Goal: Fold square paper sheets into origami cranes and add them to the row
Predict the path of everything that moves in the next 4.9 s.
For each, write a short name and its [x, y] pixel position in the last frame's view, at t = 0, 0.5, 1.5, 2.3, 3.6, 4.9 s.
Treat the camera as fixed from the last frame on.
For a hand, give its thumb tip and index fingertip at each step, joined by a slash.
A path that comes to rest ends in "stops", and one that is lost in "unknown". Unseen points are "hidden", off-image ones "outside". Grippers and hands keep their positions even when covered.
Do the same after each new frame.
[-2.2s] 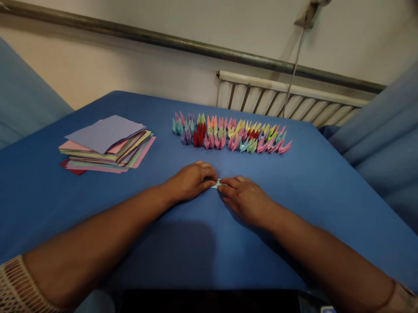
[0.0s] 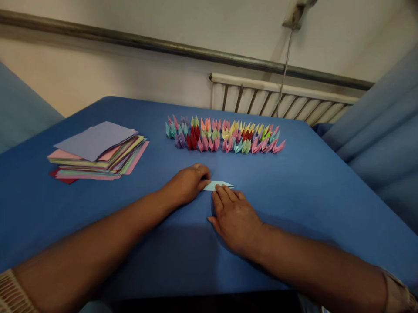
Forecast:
light blue origami paper crane: [217, 186] [216, 185] [210, 176] [207, 185] [211, 173] [211, 174]
left hand: [208, 182]/[210, 181] [211, 186]/[209, 187] [212, 172]/[208, 177] [203, 161]/[200, 165] [211, 173]/[203, 171] [211, 173]/[206, 165]
right hand: [209, 217]/[212, 192] [209, 212]/[210, 194] [210, 172]/[216, 178] [205, 182]/[213, 187] [214, 171]/[218, 167] [212, 171]/[219, 164]

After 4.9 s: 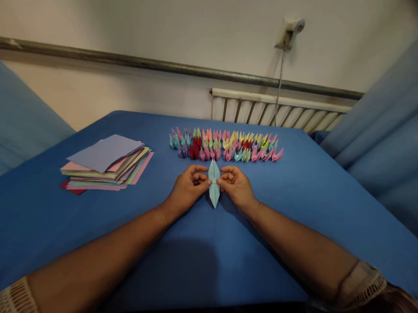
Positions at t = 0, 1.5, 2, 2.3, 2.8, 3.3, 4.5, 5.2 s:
light blue origami paper crane: [214, 183] [217, 179] [211, 175] [211, 184] [214, 183] [214, 173] [207, 190] [213, 175]
left hand: [215, 182]/[209, 174] [214, 184]/[217, 181] [213, 180]/[208, 179] [213, 179]/[206, 180] [212, 181]/[210, 180] [213, 181]/[209, 182] [213, 179]/[206, 186] [218, 185]/[211, 183]
right hand: [215, 180]/[222, 172] [218, 176]/[224, 181] [218, 182]/[213, 182] [214, 182]/[219, 181] [217, 180]/[219, 179] [214, 182]/[218, 180] [208, 197]/[214, 195] [213, 185]/[219, 185]

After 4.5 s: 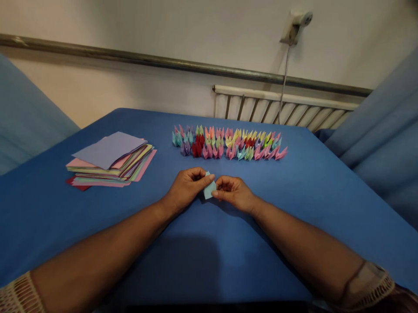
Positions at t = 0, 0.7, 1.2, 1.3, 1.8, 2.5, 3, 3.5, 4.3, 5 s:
light blue origami paper crane: [210, 187] [216, 172] [212, 170] [213, 170] [214, 170] [220, 171] [217, 175] stops
left hand: [216, 176]/[209, 183] [221, 182]/[213, 181] [213, 178]/[212, 179] [214, 179]/[213, 179] [215, 179]/[211, 178] [216, 176]/[217, 178] [221, 182]/[216, 180] [220, 183]/[215, 172] [220, 181]/[220, 179] [218, 180]/[214, 181]
right hand: [211, 194]/[217, 192] [215, 182]/[222, 183] [222, 176]/[220, 183] [220, 178]/[220, 184] [216, 181]/[222, 181] [221, 178]/[222, 180] [219, 181]/[220, 182] [219, 182]/[220, 181] [215, 182]/[221, 185] [217, 180]/[223, 181]

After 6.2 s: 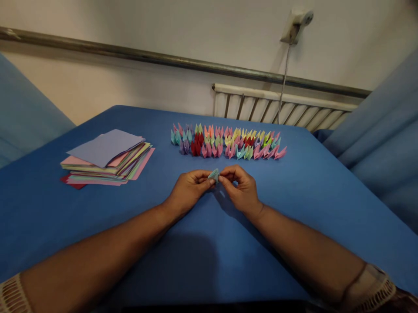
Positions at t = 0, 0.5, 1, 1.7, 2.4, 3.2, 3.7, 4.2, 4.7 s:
light blue origami paper crane: [214, 176] [214, 177] [214, 178] [216, 179] [212, 181] [212, 181] [211, 183] [214, 185] [215, 194]
left hand: [218, 182]/[217, 179] [220, 182]/[218, 181] [220, 184]/[218, 182] [222, 186]/[217, 185] [211, 185]/[215, 186] [208, 184]/[213, 185] [207, 188]/[213, 188] [215, 188]/[214, 194] [224, 197]/[218, 200]
right hand: [221, 178]/[221, 177] [221, 177]/[218, 180] [219, 179]/[218, 179] [222, 174]/[222, 180] [220, 181]/[218, 183] [218, 184]/[213, 184] [219, 184]/[215, 185] [215, 188]/[214, 185] [216, 186]/[218, 191]

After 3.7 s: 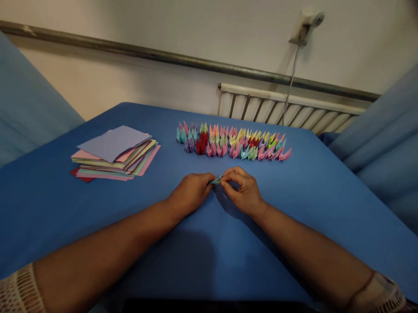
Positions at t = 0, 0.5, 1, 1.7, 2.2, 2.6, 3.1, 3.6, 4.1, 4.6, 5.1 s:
light blue origami paper crane: [216, 181] [218, 183] [220, 193] [221, 193] [217, 178] [217, 180] [217, 181] [217, 182] [218, 181] [217, 181] [216, 179]
left hand: [211, 186]/[216, 186] [219, 187]/[218, 192] [228, 196]/[222, 199] [227, 200]/[223, 198] [225, 185]/[218, 184] [226, 181]/[223, 184] [227, 183]/[223, 190] [224, 179]/[223, 183] [225, 179]/[223, 186] [224, 182]/[220, 190] [225, 179]/[222, 183]
right hand: [223, 182]/[220, 183] [220, 186]/[219, 183] [221, 184]/[223, 190] [221, 179]/[223, 185] [222, 179]/[224, 179] [224, 176]/[225, 178] [223, 177]/[225, 181] [222, 178]/[222, 175] [227, 182]/[222, 172] [227, 183]/[223, 183] [226, 181]/[223, 182]

